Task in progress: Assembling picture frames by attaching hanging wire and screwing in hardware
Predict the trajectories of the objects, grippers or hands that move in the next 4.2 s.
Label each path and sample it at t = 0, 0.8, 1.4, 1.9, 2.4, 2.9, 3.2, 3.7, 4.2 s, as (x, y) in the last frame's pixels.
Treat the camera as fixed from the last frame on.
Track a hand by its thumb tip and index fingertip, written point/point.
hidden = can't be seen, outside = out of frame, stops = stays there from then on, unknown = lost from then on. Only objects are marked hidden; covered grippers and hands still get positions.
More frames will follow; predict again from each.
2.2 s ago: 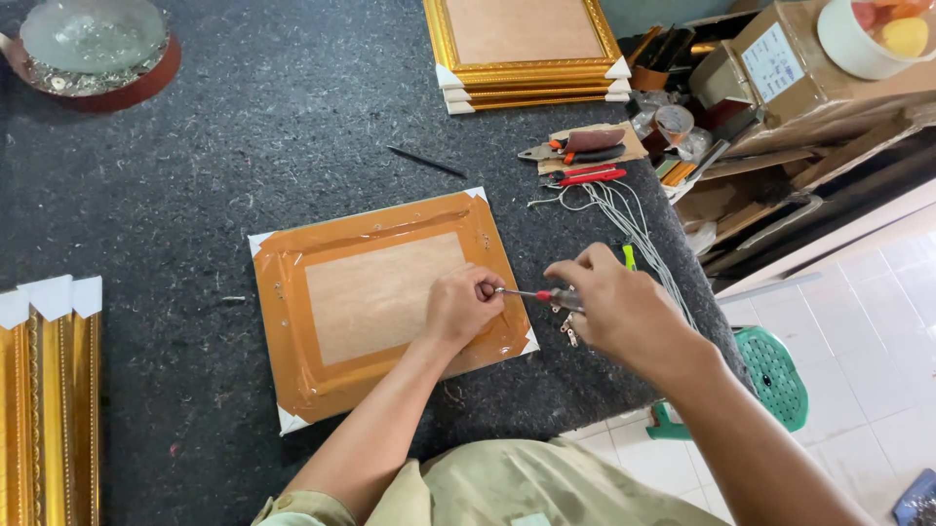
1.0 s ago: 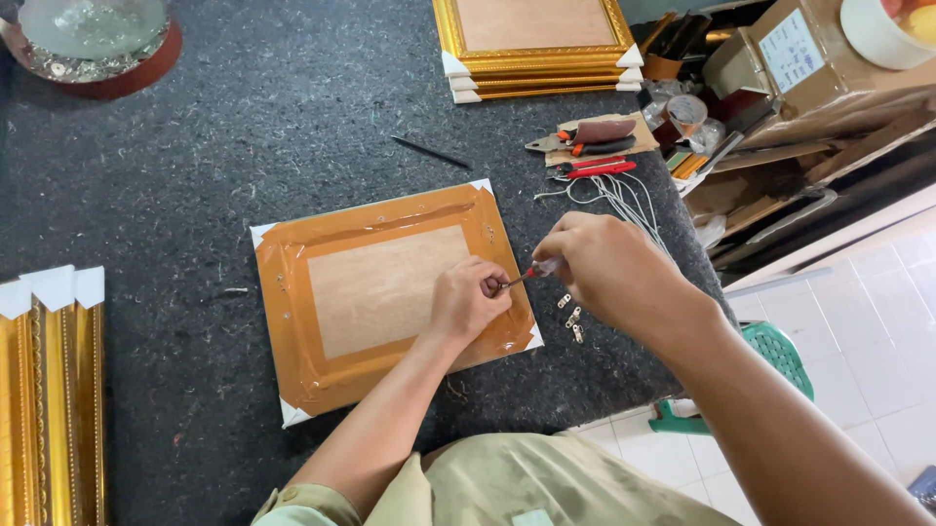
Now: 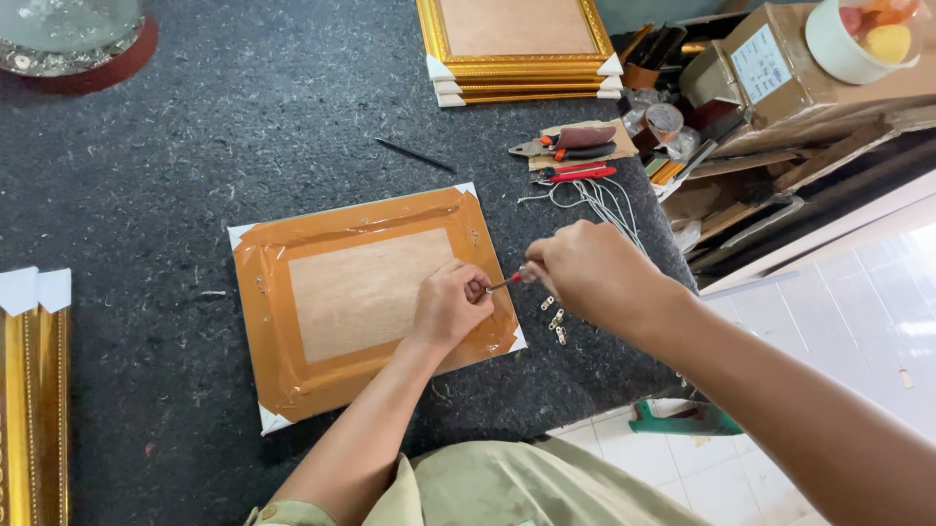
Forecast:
right hand: (536, 270)/(536, 271) (510, 247)/(545, 257) (531, 255)/(550, 269) (527, 273)/(528, 256) (570, 271)/(532, 277) (566, 291)/(535, 262) (536, 266)/(533, 252) (542, 259)/(546, 270) (548, 255)/(555, 268)

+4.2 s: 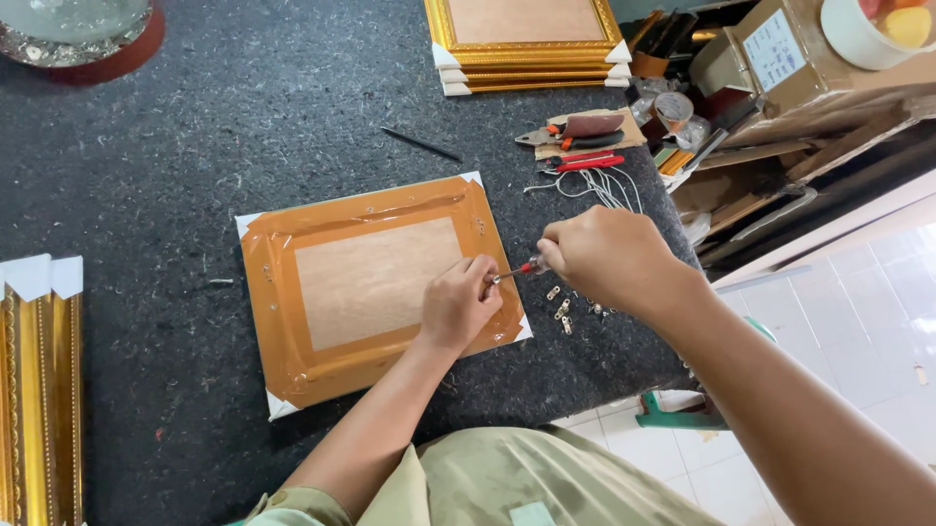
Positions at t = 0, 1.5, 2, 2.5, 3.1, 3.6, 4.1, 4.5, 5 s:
right hand: (551, 244)/(557, 257) (535, 246)/(562, 260) (536, 248)/(543, 258) (545, 257)/(532, 258) (539, 255)/(541, 252) (543, 257)/(531, 260) (556, 263)/(532, 270) (533, 263)/(564, 259) (522, 249)/(543, 253)

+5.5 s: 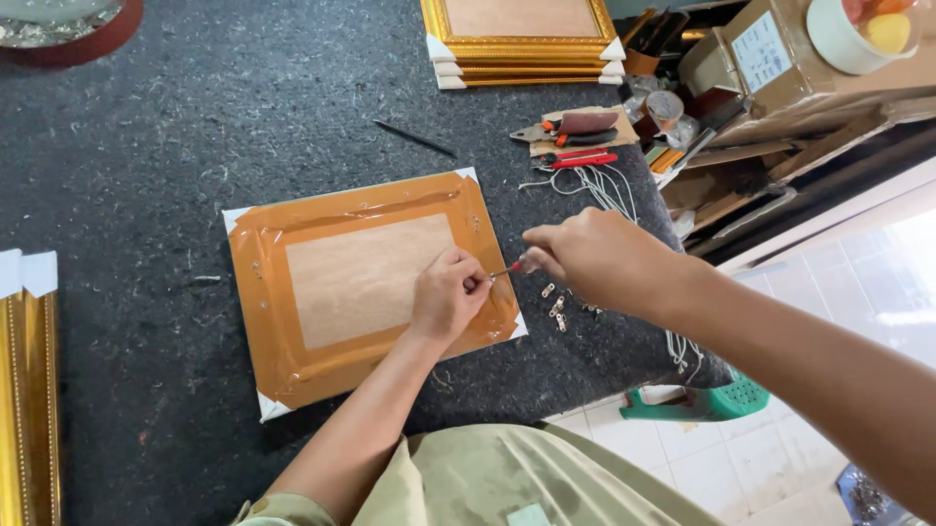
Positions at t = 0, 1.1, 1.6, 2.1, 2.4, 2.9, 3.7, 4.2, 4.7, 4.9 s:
right hand: (531, 258)/(531, 251) (549, 268)/(529, 248) (563, 275)/(533, 254) (590, 266)/(550, 247) (567, 263)/(568, 230) (558, 236)/(589, 276) (595, 259)/(559, 250) (587, 259)/(548, 248) (585, 261)/(553, 226) (562, 258)/(522, 252)

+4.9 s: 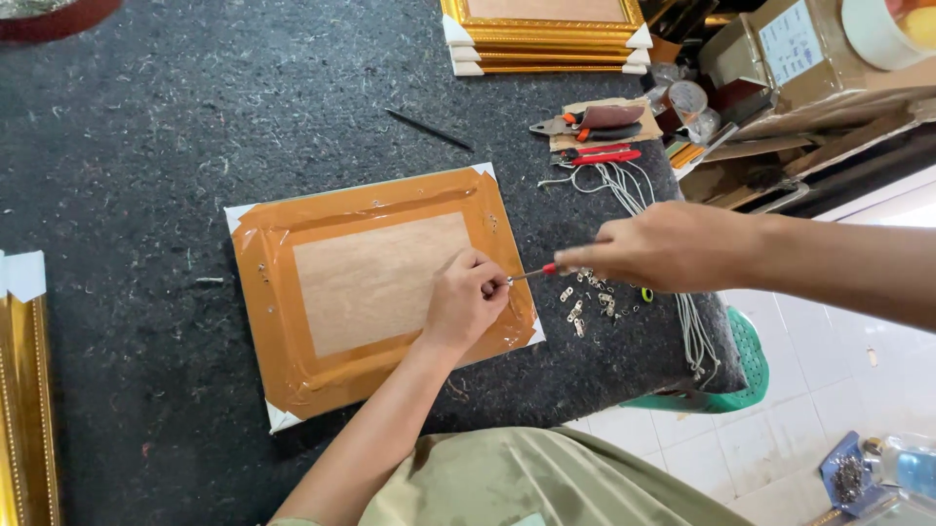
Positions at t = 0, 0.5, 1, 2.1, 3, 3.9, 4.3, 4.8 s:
left hand: (503, 289)/(500, 285) (502, 290)/(503, 284) (503, 288)/(505, 283) (501, 290)/(501, 284) (505, 288)/(503, 285) (511, 292)/(511, 276) (512, 288)/(515, 272) (508, 281)/(510, 279)
right hand: (600, 268)/(556, 259) (606, 262)/(566, 271) (613, 267)/(571, 248) (580, 247)/(618, 275) (600, 277)/(585, 259) (580, 252)/(587, 258) (571, 253)/(591, 261) (570, 257)/(584, 264)

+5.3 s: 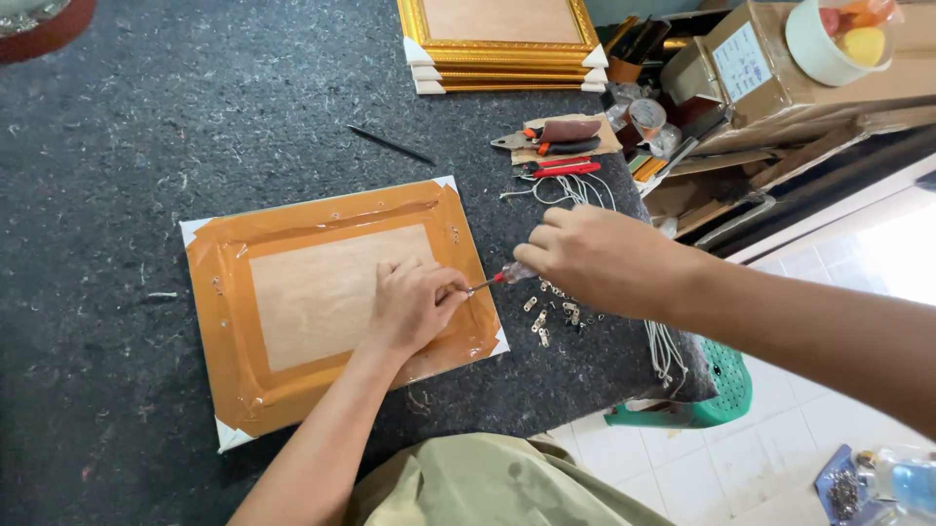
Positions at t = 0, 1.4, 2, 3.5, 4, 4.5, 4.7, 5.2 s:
right hand: (547, 267)/(544, 263) (556, 303)/(532, 254) (501, 249)/(507, 249) (514, 252)/(529, 267) (524, 266)/(517, 262) (534, 253)/(503, 264) (499, 256)/(514, 262) (545, 267)/(524, 271)

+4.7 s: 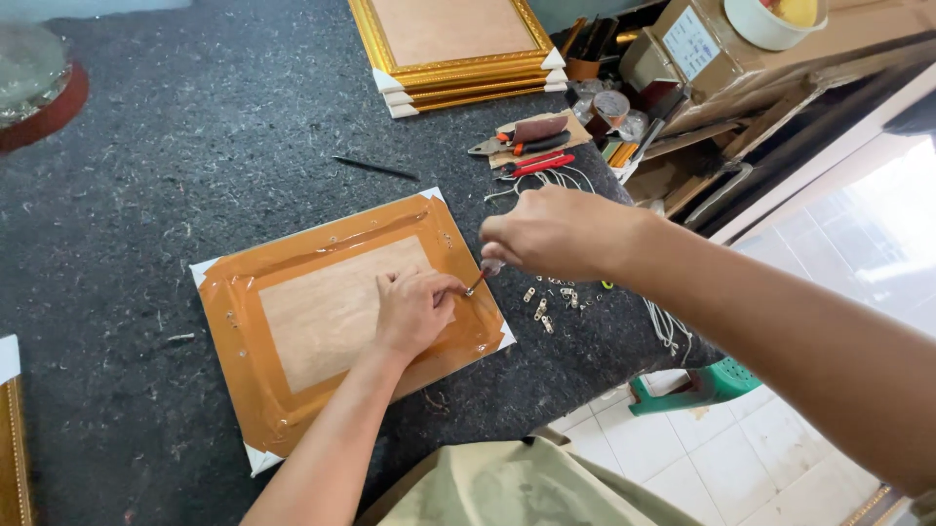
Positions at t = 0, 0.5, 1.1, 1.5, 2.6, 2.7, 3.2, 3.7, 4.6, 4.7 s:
left hand: (454, 297)/(463, 289) (452, 302)/(463, 293) (458, 305)/(461, 295) (457, 303)/(463, 295) (463, 300)/(462, 291) (463, 301)/(462, 291) (462, 300)/(460, 274) (463, 295)/(456, 260) (457, 304)/(454, 268) (454, 306)/(453, 269)
right hand: (488, 246)/(504, 251) (533, 251)/(514, 258) (526, 253)/(507, 255) (505, 236)/(523, 245) (525, 254)/(503, 264) (497, 258)/(507, 263) (526, 258)/(500, 269) (515, 251)/(530, 231) (525, 245)/(502, 260) (511, 255)/(504, 261)

